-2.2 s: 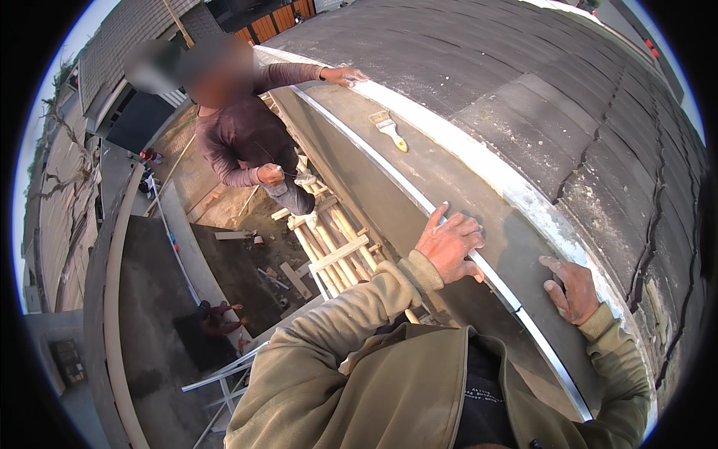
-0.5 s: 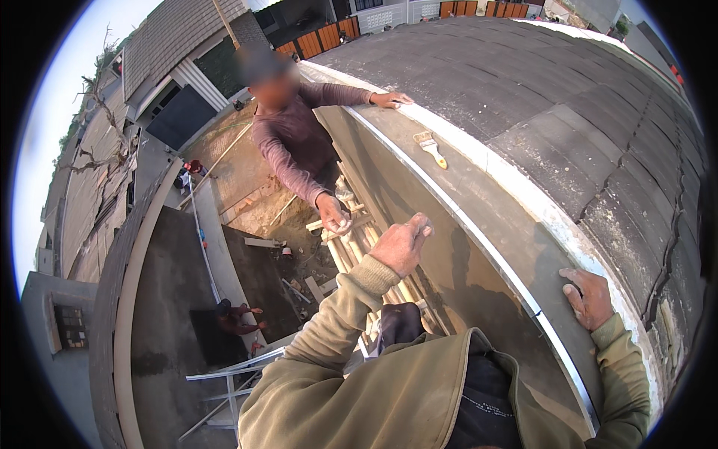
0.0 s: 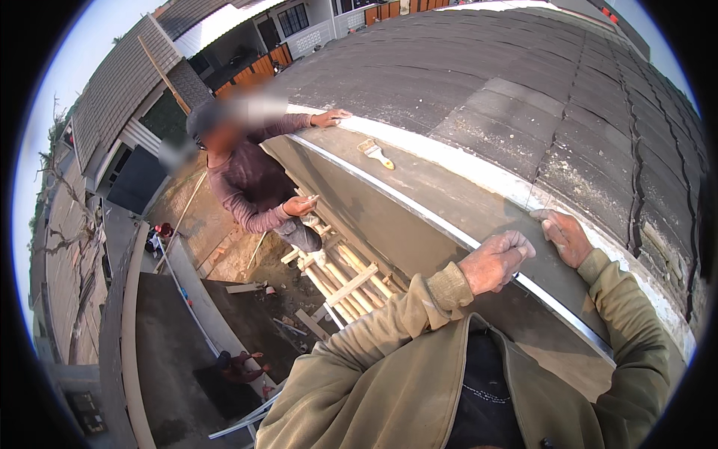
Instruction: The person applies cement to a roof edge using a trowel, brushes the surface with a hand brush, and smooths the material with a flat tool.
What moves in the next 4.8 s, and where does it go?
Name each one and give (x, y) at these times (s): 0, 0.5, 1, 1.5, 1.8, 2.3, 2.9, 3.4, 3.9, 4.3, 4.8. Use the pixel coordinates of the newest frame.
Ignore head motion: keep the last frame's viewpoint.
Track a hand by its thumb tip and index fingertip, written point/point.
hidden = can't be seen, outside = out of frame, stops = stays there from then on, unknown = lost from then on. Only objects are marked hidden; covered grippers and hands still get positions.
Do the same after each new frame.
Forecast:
thin tie wire: (523, 256) (529, 241) (588, 263) (628, 342) (636, 368) (630, 386) (668, 350) outside hidden hidden hidden
left hand: (524, 249)/(530, 257) (526, 217)/(535, 238) (525, 246)/(529, 244) (516, 236)/(518, 235) (560, 255)/(554, 249) (635, 394)/(617, 399) (670, 368)/(653, 370) unknown
right hand: (546, 222)/(536, 221) (574, 196)/(558, 208) (656, 272)/(649, 257) unknown

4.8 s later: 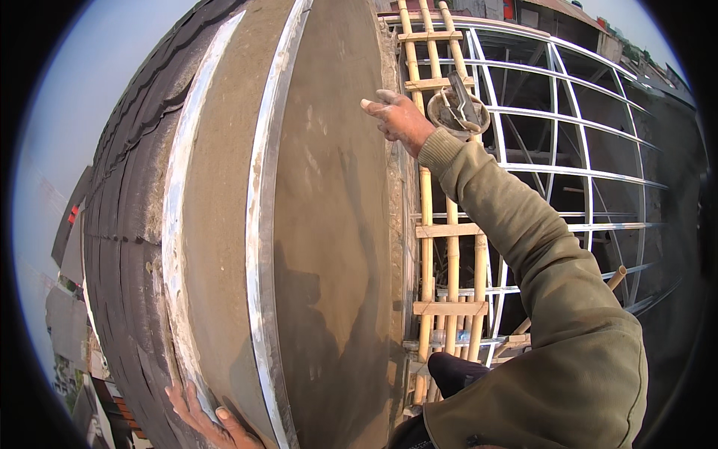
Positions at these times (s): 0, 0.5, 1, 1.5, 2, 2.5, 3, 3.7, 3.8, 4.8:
left hand: (225, 403)/(185, 370) (210, 405)/(191, 386) (213, 411)/(191, 399) (226, 427)/(200, 429) (100, 239)/(108, 243) (222, 70)/(206, 92) (232, 60)/(211, 91) (225, 72)/(204, 90) (226, 72)/(205, 89) (230, 63)/(209, 85)
right hand: (364, 105)/(379, 101) (313, 99)/(332, 104) (344, 35)/(349, 47) (341, 8)/(345, 10) (342, 18)/(341, 18) (335, 21)/(334, 20) (327, 25)/(328, 27) (328, 21)/(334, 13) (330, 21)/(336, 13) outside

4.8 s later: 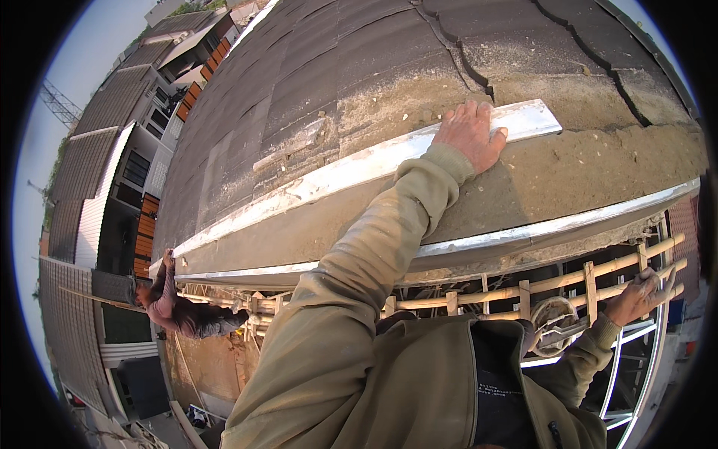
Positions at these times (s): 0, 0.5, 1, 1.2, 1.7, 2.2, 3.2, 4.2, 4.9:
thin tie wire: hidden hidden hidden hidden hidden hidden (549, 99) (554, 106) (545, 80)
long white straightedge board: (314, 185) (314, 185) (318, 184) (297, 194) (295, 192) (309, 184) (364, 164) (357, 168) (370, 161)
left hand: (500, 132)/(480, 108) (496, 127)/(477, 101) (504, 133)/(485, 107) (510, 132)/(492, 104) (513, 118)/(492, 99) (512, 91)/(492, 93) (485, 100)/(482, 106) (488, 102)/(483, 105) (516, 83)/(515, 82)
right hand: (655, 271)/(667, 264) (629, 100)/(626, 82) (550, 97)/(544, 90) (555, 94)/(549, 91) (553, 89)/(548, 87) (558, 92)/(551, 85) (560, 112)/(552, 111) (571, 130)/(561, 133) (579, 88)/(581, 89)

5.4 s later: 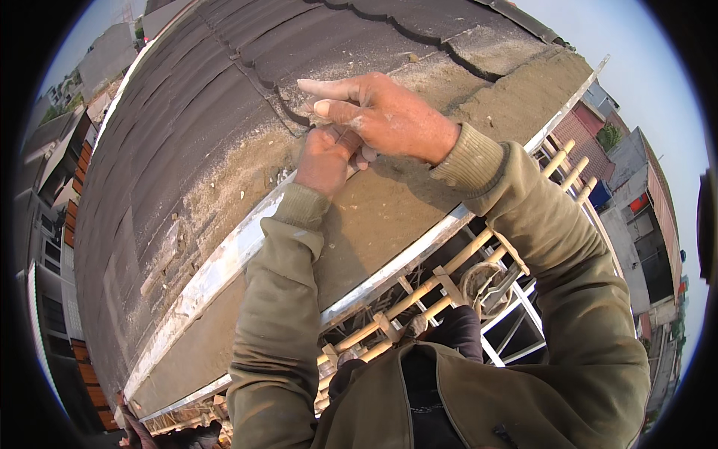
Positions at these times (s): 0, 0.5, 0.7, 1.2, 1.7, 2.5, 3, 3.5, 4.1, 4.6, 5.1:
thin tie wire: (320, 112) (371, 79) (391, 98) (376, 110) (357, 127) (359, 125) (360, 125) (368, 122) (366, 116) (365, 126) (362, 131)
long white straightedge board: (228, 256) (228, 256) (234, 245) (238, 243) (234, 246) (237, 249) (244, 243) stops
left hand: (359, 123)/(371, 135) (379, 151)/(356, 118) (380, 159)/(367, 127) (376, 155)/(364, 133) (378, 157)/(363, 132) (358, 128)/(350, 119) (358, 130)/(349, 133) (358, 137)/(357, 133) (363, 132)/(359, 121) (367, 133)/(362, 125) (366, 136)/(367, 130)
right hand: (324, 117)/(311, 90) (395, 74)/(394, 68) (406, 101)/(405, 97) (385, 112)/(387, 105) (372, 126)/(375, 121) (351, 137)/(324, 116) (381, 133)/(375, 134) (389, 129)/(387, 133) (384, 124)/(387, 118) (390, 132)/(373, 127) (381, 134)/(373, 128)

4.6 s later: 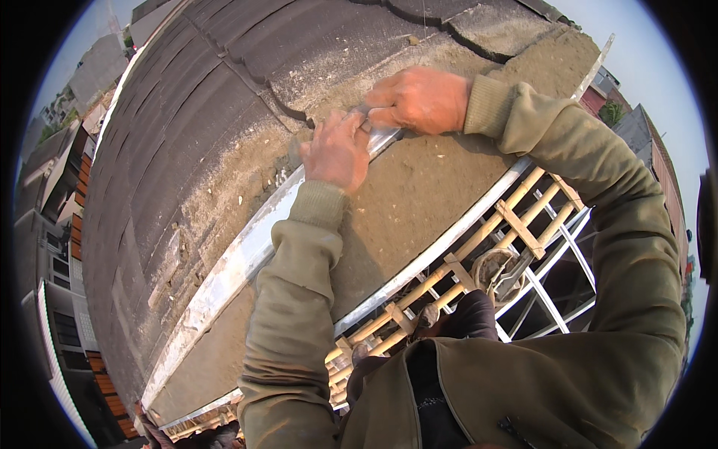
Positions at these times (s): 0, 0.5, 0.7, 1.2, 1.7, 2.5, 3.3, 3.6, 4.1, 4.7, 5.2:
left hand: (368, 125)/(362, 116) (368, 128)/(367, 122) (370, 125)/(366, 120) (383, 142)/(351, 113) (387, 149)/(352, 114) (387, 148)/(352, 110) (393, 153)/(352, 113) (396, 154)/(352, 112) (395, 153)/(350, 111) (399, 152)/(350, 116) (392, 153)/(346, 116)
right hand: (394, 123)/(374, 119) (383, 126)/(374, 120) (392, 121)/(386, 110) (382, 113)/(391, 100) (380, 102)/(380, 97) (401, 114)/(407, 114) (387, 111)/(391, 103) (391, 105)/(385, 98) (398, 111)/(401, 104) (398, 119)/(390, 108) (385, 101)/(394, 96)

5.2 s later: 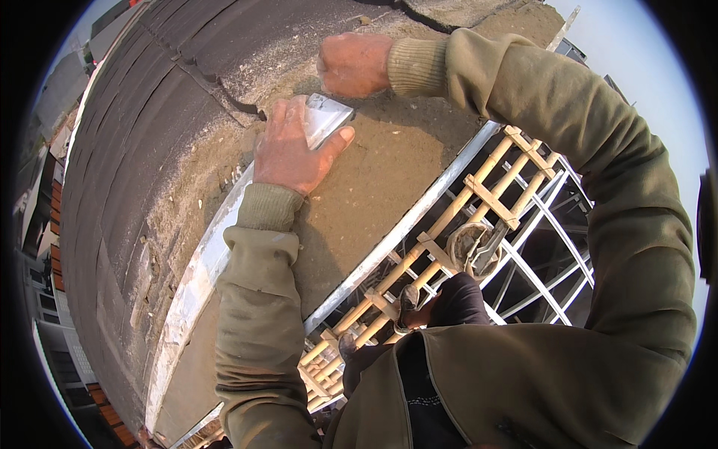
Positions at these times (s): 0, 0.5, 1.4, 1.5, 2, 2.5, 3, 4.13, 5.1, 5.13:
thin tie wire: (317, 99) (404, 135) (385, 152) (386, 157) (378, 157) (391, 166) (373, 186) (360, 181) stops
long white straightedge board: (208, 253) (212, 253) (192, 289) (189, 304) (204, 272) (203, 272) (202, 284) (190, 305) (208, 278) (208, 278)
left hand: (345, 136)/(296, 104) (338, 135)/(295, 98) (294, 133)/(290, 107) (289, 140)/(283, 112) (292, 162)/(264, 128) (283, 161)/(258, 127) (287, 162)/(262, 128) (282, 167)/(264, 129) (327, 168)/(314, 126) (325, 168)/(314, 125)
right hand: (333, 82)/(343, 77) (484, 168)/(460, 158) (439, 211)/(430, 205) (436, 209)/(426, 207) (421, 202)/(418, 211) (455, 232)/(438, 220) (424, 278)/(406, 264) (384, 263)/(383, 252) stops

